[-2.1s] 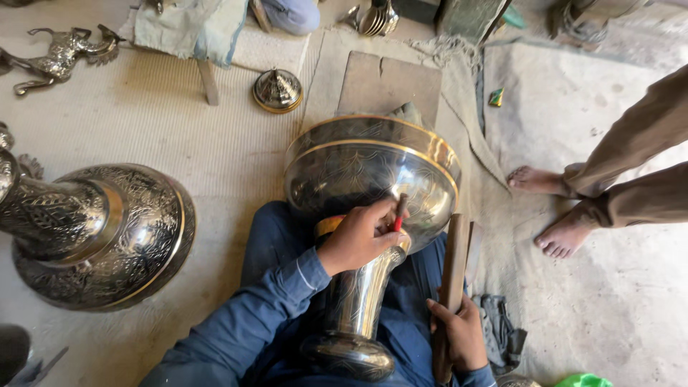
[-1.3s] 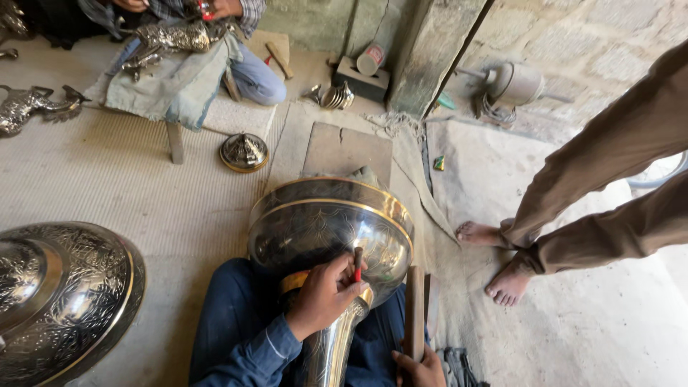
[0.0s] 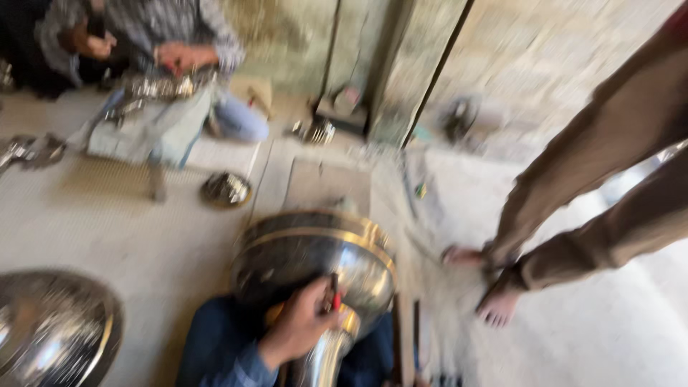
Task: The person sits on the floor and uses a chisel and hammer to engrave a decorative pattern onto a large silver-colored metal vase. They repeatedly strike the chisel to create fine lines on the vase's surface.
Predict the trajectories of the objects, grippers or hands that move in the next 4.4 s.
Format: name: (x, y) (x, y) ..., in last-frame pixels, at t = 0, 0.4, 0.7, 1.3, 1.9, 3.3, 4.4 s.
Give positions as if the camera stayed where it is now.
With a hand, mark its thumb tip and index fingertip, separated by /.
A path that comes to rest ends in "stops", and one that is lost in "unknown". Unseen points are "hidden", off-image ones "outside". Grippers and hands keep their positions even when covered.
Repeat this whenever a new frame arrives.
small chisel with red grip: (335, 293) (335, 304) (354, 323) (364, 326) (370, 345) (369, 337) (306, 316)
wooden stick mallet: (403, 342) (409, 363) (412, 364) (417, 362) outside (426, 386) (348, 288)
left hand: (344, 315)/(343, 291) (336, 333)/(341, 304) (349, 345)/(366, 305) (349, 350)/(369, 319) (347, 360)/(372, 347) (347, 352)/(371, 333) (320, 327)/(306, 316)
right hand: (385, 372)/(391, 366) outside/(399, 377) outside outside/(426, 359) outside outside/(430, 381) (387, 301)/(354, 264)

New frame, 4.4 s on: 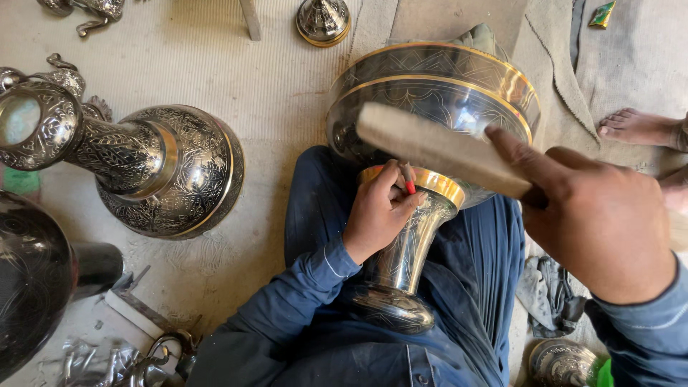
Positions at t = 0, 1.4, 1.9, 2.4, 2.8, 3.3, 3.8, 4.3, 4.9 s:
small chisel with red grip: (410, 182) (477, 194) (482, 210) (476, 213) (474, 200) (461, 183) (455, 178) (446, 174) (451, 182)
wooden stick mallet: (473, 161) (547, 238) (556, 264) (539, 273) (561, 256) (552, 211) (523, 195) (527, 164) (540, 178)
left hand: (425, 196)/(410, 182) (456, 212)/(490, 182) (454, 224)/(493, 207) (443, 225)/(488, 210) (445, 221)/(481, 195) (446, 204)/(468, 171) (441, 200)/(456, 172) (437, 196)/(451, 163) (436, 205)/(452, 179)
right hand: (529, 186)/(491, 130) (510, 268)/(549, 237) (507, 285)/(532, 278) (499, 292)/(529, 276) (511, 280)/(534, 274) (521, 251)/(554, 216) (519, 242)/(537, 190) (522, 211)/(549, 155) (514, 220)/(547, 173)

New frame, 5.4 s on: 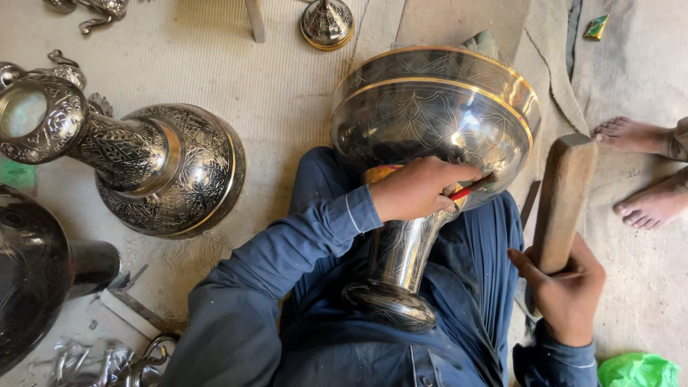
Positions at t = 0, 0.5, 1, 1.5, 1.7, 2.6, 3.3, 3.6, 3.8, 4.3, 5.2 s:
small chisel with red grip: (469, 189) (471, 189) (432, 175) (405, 173) (422, 172) (453, 177) (407, 168) (406, 170) (406, 178) (388, 170) (394, 177)
wooden stick mallet: (559, 218) (560, 207) (499, 143) (520, 171) (531, 172) (555, 170) (480, 143) (478, 137) (492, 159) outside (499, 153)
left hand: (456, 211)/(479, 177) (455, 210)/(478, 179) (437, 196)/(432, 170) (419, 187)/(410, 167) (428, 193)/(425, 158) (443, 195)/(458, 164) (422, 185)/(409, 166) (421, 187)/(407, 171) (420, 195)/(409, 178) (411, 185)/(397, 164) (415, 188)/(399, 174)
right hand: (513, 254)/(533, 253) (528, 247)/(563, 207) (551, 172)/(527, 124) (508, 225)/(537, 172) (523, 223)/(553, 175) (547, 221)/(574, 172) (523, 150)/(481, 122) (513, 136)/(472, 108) (522, 152)/(475, 128) (654, 185)/outside (500, 156)/(455, 119)

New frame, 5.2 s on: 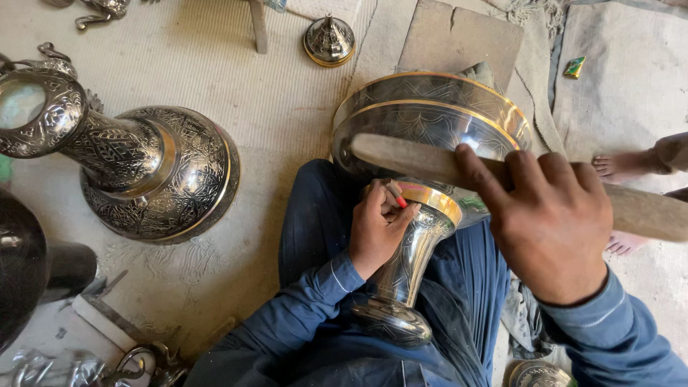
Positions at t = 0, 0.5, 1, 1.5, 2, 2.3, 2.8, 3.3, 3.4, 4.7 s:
large engraved silver vase with gold bands: (426, 175) (426, 175) (426, 175) (426, 175) (426, 175) (426, 175) (426, 176) (426, 178) (424, 180) (414, 168)
small chisel with red grip: (397, 196) (424, 188) (466, 210) (408, 192) (409, 193) (385, 171) (337, 81) (343, 75) (353, 71) (376, 187)
wooden stick mallet: (505, 181) (521, 181) (527, 217) (501, 176) (490, 170) (485, 176) (438, 250) (418, 279) (419, 283) (503, 223)
left hand: (417, 207)/(402, 193) (433, 208)/(430, 188) (448, 225)/(471, 199) (424, 208)/(410, 197) (424, 208)/(411, 197) (407, 183)/(396, 176) (345, 83)/(343, 92) (351, 79)/(350, 88) (360, 78)/(357, 88) (393, 200)/(378, 184)
right hand: (505, 184)/(466, 148) (550, 199)/(522, 160) (547, 240)/(552, 213) (524, 174)/(487, 149) (521, 165)/(480, 136) (523, 202)/(510, 166) (422, 280)/(443, 256) (408, 296)/(418, 271) (407, 298)/(418, 273) (458, 259)/(471, 242)

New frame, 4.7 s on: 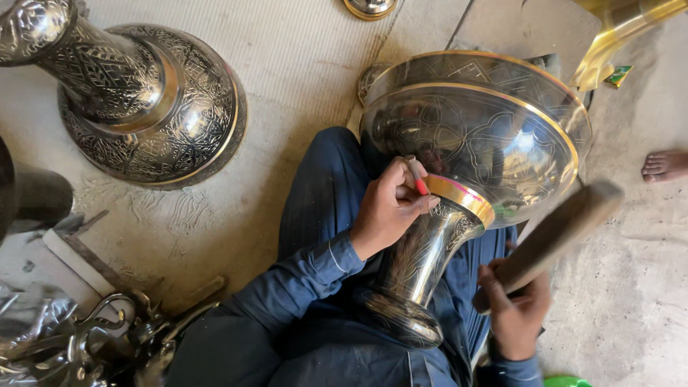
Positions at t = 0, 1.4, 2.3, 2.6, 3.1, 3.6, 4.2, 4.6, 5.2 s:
small chisel with red grip: (418, 181) (432, 175) (442, 183) (447, 188) (444, 187) (442, 192) (466, 188) (504, 216) (506, 226)
wooden stick mallet: (548, 245) (517, 142) (522, 172) (522, 165) (525, 163) (532, 147) (579, 213) (558, 268) (564, 275)
left hand: (435, 198)/(422, 177) (443, 198)/(437, 177) (449, 207)/(447, 178) (449, 213)/(449, 182) (450, 212)/(445, 187) (450, 216)/(438, 198) (468, 213)/(477, 180) (478, 235)/(520, 208) (473, 240)/(508, 224)
right hand: (486, 273)/(505, 258) (587, 184)/(551, 132) (588, 202)/(546, 152) (581, 194)/(555, 146) (591, 194)/(565, 143) (589, 194)/(567, 145) (532, 262)/(549, 245) (503, 288)/(526, 284) (520, 296)/(541, 291)

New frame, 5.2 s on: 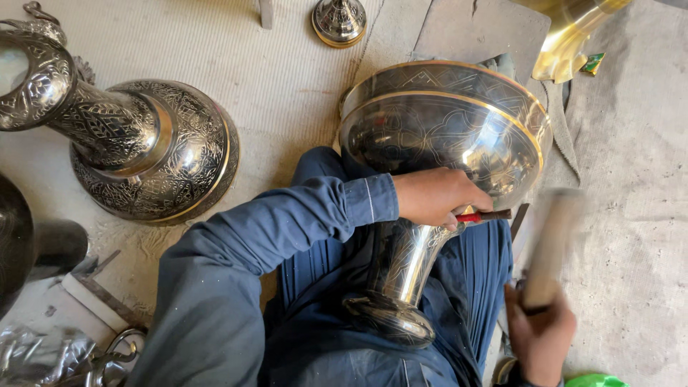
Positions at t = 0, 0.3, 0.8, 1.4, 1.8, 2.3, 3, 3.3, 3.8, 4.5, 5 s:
small chisel with red grip: (480, 216) (481, 224) (477, 233) (472, 240) (468, 245) (459, 251) (453, 252) (406, 64) (378, 52) (388, 160) (386, 181)
wooden stick mallet: (548, 258) (527, 265) (550, 289) (533, 293) (520, 296) (514, 307) (491, 310) (489, 339) (452, 326) (551, 231) (475, 149)
left hand: (453, 233)/(482, 214) (450, 235)/(484, 224) (445, 243)/(473, 238) (439, 246)/(482, 245) (437, 248)/(476, 246) (431, 250)/(461, 254) (434, 245)/(461, 249) (405, 79)/(405, 76) (378, 63)/(376, 63) (396, 169)/(393, 171) (408, 195)/(387, 178)
right hand: (509, 284)/(530, 277) (499, 295)/(521, 287) (496, 298)/(515, 296) (496, 297)/(511, 301) (496, 297)/(515, 300) (498, 302)/(518, 310) (495, 302)/(510, 308) (460, 307)/(478, 310) (431, 312)/(446, 309) (496, 266)/(535, 243) (505, 200)/(512, 147)

